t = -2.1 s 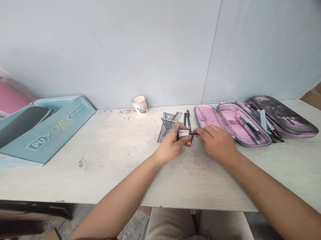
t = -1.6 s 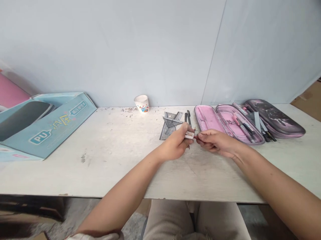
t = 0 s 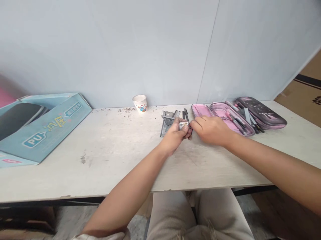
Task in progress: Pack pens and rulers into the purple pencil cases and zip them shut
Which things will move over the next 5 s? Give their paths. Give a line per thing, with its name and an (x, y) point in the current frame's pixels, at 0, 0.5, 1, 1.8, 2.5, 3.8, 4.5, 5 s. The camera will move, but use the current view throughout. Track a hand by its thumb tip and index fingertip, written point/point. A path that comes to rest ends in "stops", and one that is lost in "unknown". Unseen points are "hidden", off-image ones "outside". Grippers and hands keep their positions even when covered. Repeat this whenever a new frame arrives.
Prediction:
small white pencil sharpener: (183, 125) (180, 121) (181, 122) (184, 123) (185, 124) (118, 126) (117, 114) (116, 106)
red pencil with yellow end: hidden hidden hidden (194, 116) (196, 118) (229, 123) stops
small printed paper cup: (140, 103) (140, 103) (140, 103) (140, 103) (140, 103) (140, 103) (130, 118) (140, 105)
left hand: (190, 125)/(187, 124) (187, 124)/(184, 122) (186, 125)/(183, 123) (191, 124)/(190, 123) (192, 126)/(192, 123) (122, 126)/(123, 124) (116, 116)/(119, 111) (117, 109)/(121, 106)
right hand: (195, 128)/(194, 130) (192, 126)/(191, 128) (188, 121)/(189, 127) (198, 121)/(194, 112) (199, 123)/(193, 112) (153, 104)/(153, 102) (132, 119)/(134, 119) (141, 107)/(143, 106)

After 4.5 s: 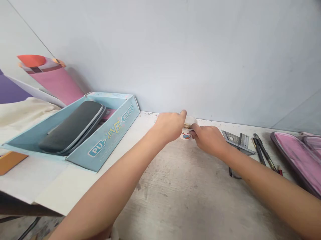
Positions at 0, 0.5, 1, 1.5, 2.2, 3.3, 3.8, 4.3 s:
small white pencil sharpener: (186, 128) (184, 117) (241, 126) outside hidden hidden hidden outside
red pencil with yellow end: (282, 175) (282, 175) (282, 175) (282, 175) (282, 175) outside outside outside
small printed paper cup: (188, 129) (201, 114) stops
left hand: (178, 127)/(183, 122) (186, 122)/(188, 117) (243, 131)/(241, 122) outside outside outside outside outside
right hand: (194, 134)/(193, 132) (207, 120)/(205, 117) (248, 135)/(241, 123) outside outside outside outside outside

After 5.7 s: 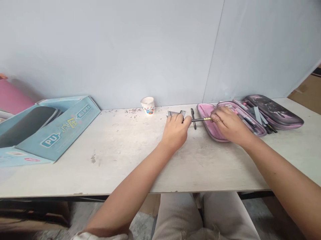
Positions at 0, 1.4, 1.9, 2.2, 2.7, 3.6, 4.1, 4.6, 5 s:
black capped pen: (201, 119) (196, 125) (204, 121) (200, 127) (200, 120) (245, 113) (244, 117) (244, 121) hidden
black capped pen: (193, 118) (193, 118) (193, 118) (193, 118) (193, 118) (193, 118) (193, 118) (205, 101) (246, 97)
left hand: (184, 124)/(187, 122) (185, 127)/(186, 123) (184, 131)/(184, 124) (187, 135)/(191, 125) (180, 127)/(183, 126) (240, 120)/(237, 116) (197, 122)/(190, 119) (198, 116)/(200, 118) (237, 127)/(236, 120)
right hand: (212, 117)/(212, 122) (209, 126)/(206, 125) (220, 119)/(216, 118) (214, 123)/(209, 123) (217, 119)/(212, 120) (246, 118)/(246, 118) (234, 118)/(233, 116) (205, 114)/(204, 116) (244, 113)/(244, 115)

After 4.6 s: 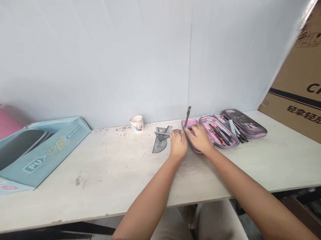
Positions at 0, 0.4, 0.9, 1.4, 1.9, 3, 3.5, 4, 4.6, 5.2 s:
black capped pen: (187, 119) (219, 114) (217, 129) hidden hidden hidden hidden hidden hidden hidden
large gray set square: (161, 131) (161, 131) (161, 131) (161, 131) (161, 136) (154, 138) (192, 129) (192, 132) (191, 133) (196, 136)
small gray set square: (160, 137) (160, 137) (160, 137) (160, 137) (160, 137) (160, 137) (160, 137) (160, 137) (160, 137) (153, 141)
left hand: (181, 132)/(184, 134) (215, 140)/(214, 134) (222, 139)/(216, 133) (171, 146)/(168, 136) (145, 167)/(149, 156) unknown
right hand: (186, 130)/(187, 132) (219, 127)/(221, 129) (223, 134)/(226, 135) (204, 136)/(206, 136) (164, 139)/(167, 138) (152, 137)/(151, 129) (191, 132)/(190, 124) (193, 137)/(192, 133) (192, 137)/(191, 134) (154, 148)/(151, 145)

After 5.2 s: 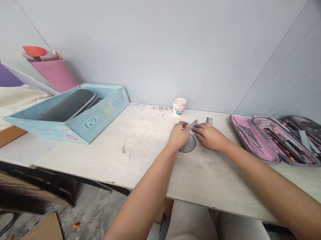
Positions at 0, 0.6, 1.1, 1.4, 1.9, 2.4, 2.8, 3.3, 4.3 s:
short gray straight ruler: (209, 122) (216, 121) (222, 121) (254, 117) (254, 126) (269, 135) stops
gray semicircular protractor: (189, 144) (189, 144) (189, 144) (189, 144) (189, 144) (189, 144) (192, 141) (239, 125) hidden
right hand: (197, 133)/(192, 129) (225, 111)/(215, 114) (225, 124)/(217, 120) (257, 128)/(247, 119) (260, 135)/(249, 129) (222, 122)/(210, 125) (199, 128)/(195, 127) (240, 130)/(234, 115) (246, 131)/(236, 128)

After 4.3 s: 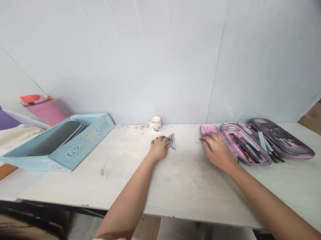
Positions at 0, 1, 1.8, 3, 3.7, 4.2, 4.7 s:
small gray set square: (171, 141) (219, 137) hidden hidden hidden hidden hidden
purple pencil case with pink lining: (234, 143) (234, 143) (210, 152) (204, 133) (212, 148) (205, 147) (200, 143)
left hand: (169, 145)/(170, 140) (189, 152)/(192, 147) (207, 174)/(209, 166) (210, 126)/(207, 121) (233, 146)/(224, 144) (207, 139)/(207, 140) (173, 133)/(179, 137)
right hand: (206, 143)/(200, 141) (219, 139)/(220, 137) (238, 145)/(235, 144) (228, 146)/(225, 151) (232, 141)/(231, 147) (222, 143)/(220, 142) (218, 131)/(217, 136)

